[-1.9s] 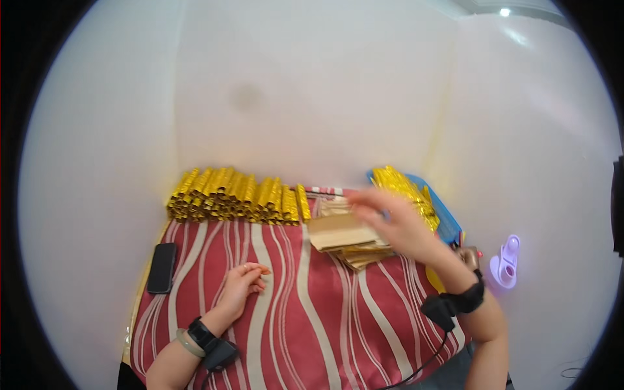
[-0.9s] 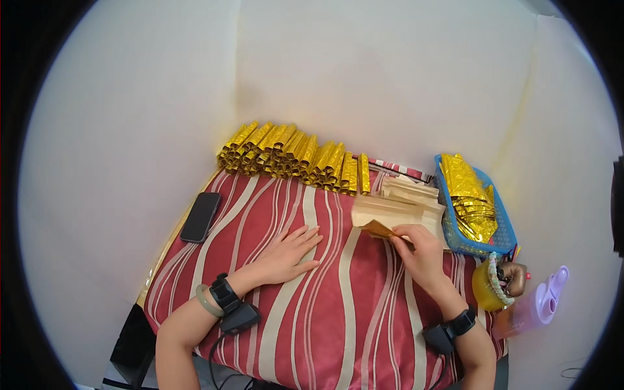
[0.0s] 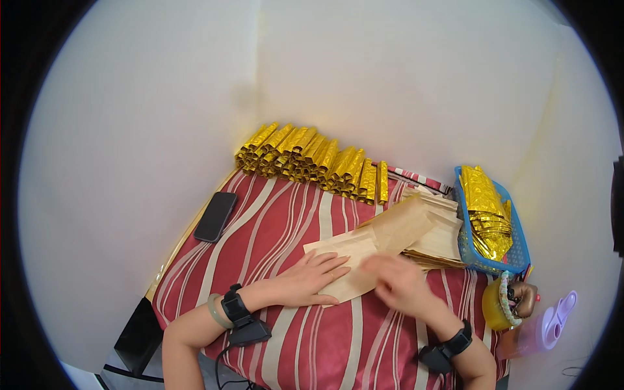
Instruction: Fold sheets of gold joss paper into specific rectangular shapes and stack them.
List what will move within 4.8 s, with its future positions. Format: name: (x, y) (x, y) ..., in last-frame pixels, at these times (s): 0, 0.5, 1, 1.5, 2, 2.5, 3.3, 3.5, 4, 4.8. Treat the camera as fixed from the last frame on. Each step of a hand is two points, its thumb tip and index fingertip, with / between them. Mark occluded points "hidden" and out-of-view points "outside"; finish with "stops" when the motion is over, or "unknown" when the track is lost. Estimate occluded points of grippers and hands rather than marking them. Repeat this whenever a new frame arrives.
gold joss paper sheet: (403, 224) (407, 232) (408, 228) (427, 219) (429, 226) stops
left hand: (337, 299)/(348, 269) (337, 306)/(349, 269) (341, 304)/(350, 269) (341, 303)/(351, 269) (340, 304)/(350, 270) (338, 303)/(343, 289) (337, 286)/(338, 273) (334, 289)/(343, 274) (334, 294)/(339, 286) (328, 300)/(337, 289)
right hand: (376, 286)/(365, 266) (433, 234)/(428, 220) (410, 262)/(404, 243) (441, 241)/(433, 225) (380, 297)/(373, 282) (377, 291)/(374, 284) (377, 281)/(375, 275) (376, 284)/(374, 277) (364, 304)/(360, 276) (359, 325)/(359, 274)

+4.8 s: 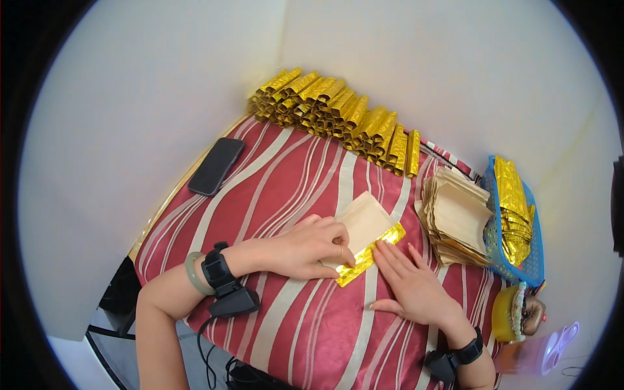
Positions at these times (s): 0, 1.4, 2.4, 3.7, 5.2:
gold joss paper sheet: (363, 236) (345, 240) (362, 247) (358, 245) (351, 274)
left hand: (334, 280)/(346, 268) (319, 232)/(333, 235) (337, 277)/(353, 242) (326, 257)/(340, 240) (328, 280)/(338, 261)
right hand: (365, 313)/(374, 254) (368, 295)/(362, 282) (392, 274)/(390, 262) (388, 265)/(397, 254) (366, 290)/(373, 246)

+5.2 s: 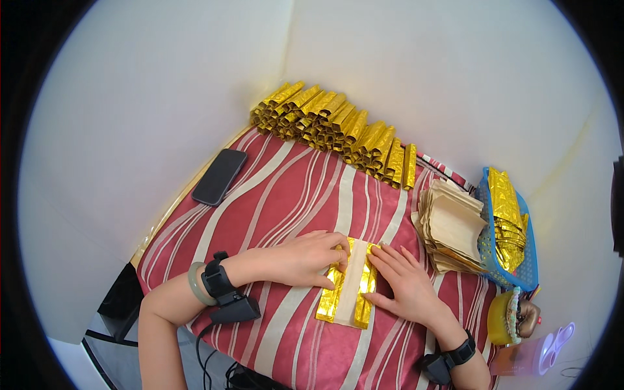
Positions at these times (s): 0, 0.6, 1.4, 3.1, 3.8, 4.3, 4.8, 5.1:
gold joss paper sheet: (351, 283) (355, 276) (366, 249) (383, 267) (395, 263) (397, 265) (384, 272) (369, 268)
left hand: (329, 288)/(339, 270) (322, 308)/(345, 261) (339, 286)/(339, 276) (338, 274)/(345, 267) (352, 294)/(365, 257) (355, 295)/(368, 259) (348, 277)/(353, 258) (336, 270)/(343, 243)
right hand: (366, 297)/(372, 256) (363, 313)/(377, 249) (375, 291)/(377, 284) (371, 303)/(363, 294) (303, 326)/(293, 316) outside/(261, 384) (384, 289)/(391, 259) (363, 291)/(370, 263)

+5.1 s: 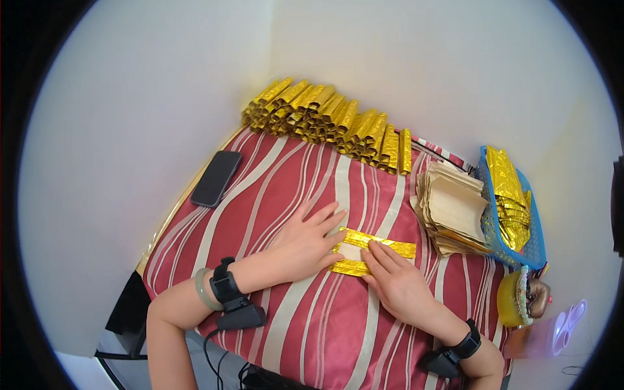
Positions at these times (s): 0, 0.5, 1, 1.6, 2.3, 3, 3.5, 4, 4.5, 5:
gold joss paper sheet: (371, 256) (367, 258) (340, 262) (335, 254) (335, 244) (342, 244) (349, 243) stops
left hand: (338, 261)/(343, 234) (330, 261)/(340, 226) (327, 264)/(328, 250) (330, 300)/(330, 286) (335, 289)/(352, 282) (310, 230)/(320, 226) (310, 238)/(315, 225) (310, 254)/(318, 222) (309, 260)/(318, 224) (306, 266)/(305, 244)
right hand: (367, 281)/(371, 251) (391, 282)/(397, 250) (369, 302)/(367, 290) (367, 292)/(367, 283) (373, 273)/(377, 264) (377, 270)/(384, 247) (381, 268)/(387, 245) (379, 274)/(387, 245) (379, 278)/(386, 248) (382, 282)/(395, 252)

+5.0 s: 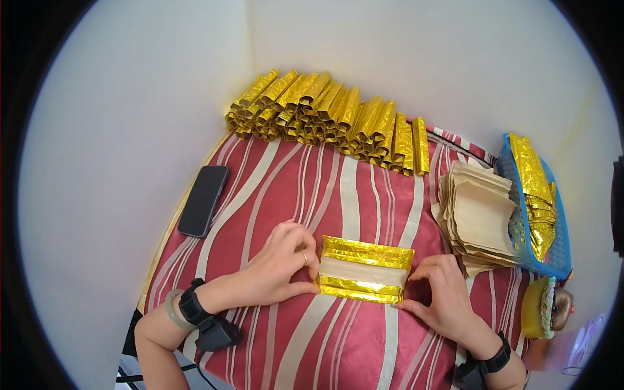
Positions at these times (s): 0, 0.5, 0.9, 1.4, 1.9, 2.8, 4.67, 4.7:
left hand: (314, 294)/(310, 272) (316, 300)/(311, 288) (318, 300)/(315, 290) (316, 302)/(314, 294) (322, 298)/(317, 290) (320, 296)/(318, 285) (311, 303)/(305, 300) (310, 303)/(305, 300)
right hand: (401, 305)/(415, 274) (404, 311)/(400, 301) (397, 311)/(401, 302) (394, 311)/(405, 303) (389, 306)/(401, 299) (392, 303)/(401, 297) (412, 307)/(406, 298) (411, 307)/(406, 299)

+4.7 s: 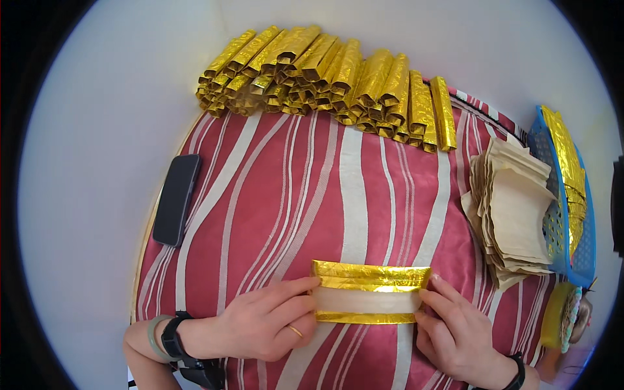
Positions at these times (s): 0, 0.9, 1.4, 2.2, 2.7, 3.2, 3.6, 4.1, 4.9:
gold joss paper sheet: (369, 293) (366, 284) (367, 275) (368, 286) (361, 299) (368, 294) (364, 294) (366, 293) (356, 293)
left hand: (308, 320)/(300, 319) (311, 276)/(312, 269) (311, 263)/(313, 250) (317, 283)/(323, 266) (304, 307)/(312, 312) (323, 313)/(346, 308) (321, 305)/(354, 304) (317, 304)/(363, 308) (296, 300)/(355, 309)
right hand: (428, 319)/(424, 315) (424, 288)/(425, 282) (418, 278)/(424, 266) (424, 280)/(420, 273) (424, 306)/(416, 299) (414, 312)/(402, 302) (412, 315)/(399, 302) (409, 319)/(388, 305) (368, 359)/(386, 281)

